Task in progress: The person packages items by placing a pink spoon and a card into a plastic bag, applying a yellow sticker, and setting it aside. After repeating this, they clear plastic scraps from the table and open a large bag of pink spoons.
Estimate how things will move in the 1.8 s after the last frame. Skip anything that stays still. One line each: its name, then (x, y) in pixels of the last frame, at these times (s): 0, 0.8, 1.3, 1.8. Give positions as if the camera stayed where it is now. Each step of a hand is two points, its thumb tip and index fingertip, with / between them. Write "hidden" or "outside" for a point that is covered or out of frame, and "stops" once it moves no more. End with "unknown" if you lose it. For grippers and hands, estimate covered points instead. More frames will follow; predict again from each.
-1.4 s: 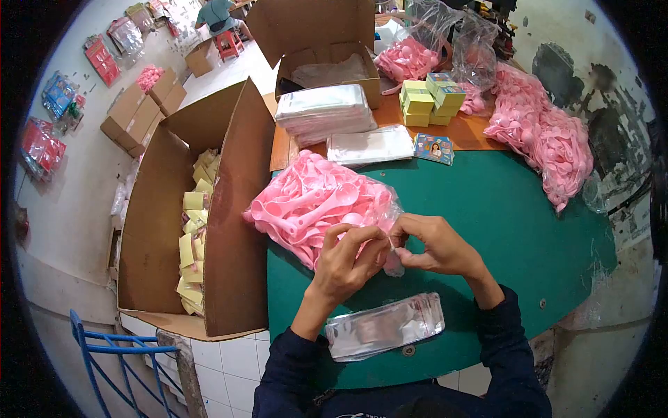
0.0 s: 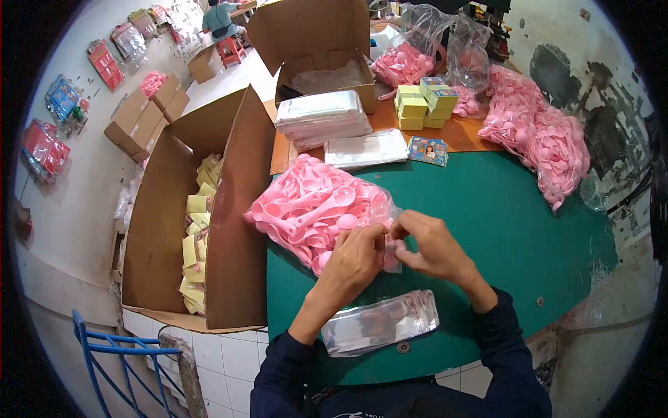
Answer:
left hand: (381, 255)/(384, 232) (384, 269)/(386, 262) (380, 270)/(381, 264) (386, 262)/(388, 252)

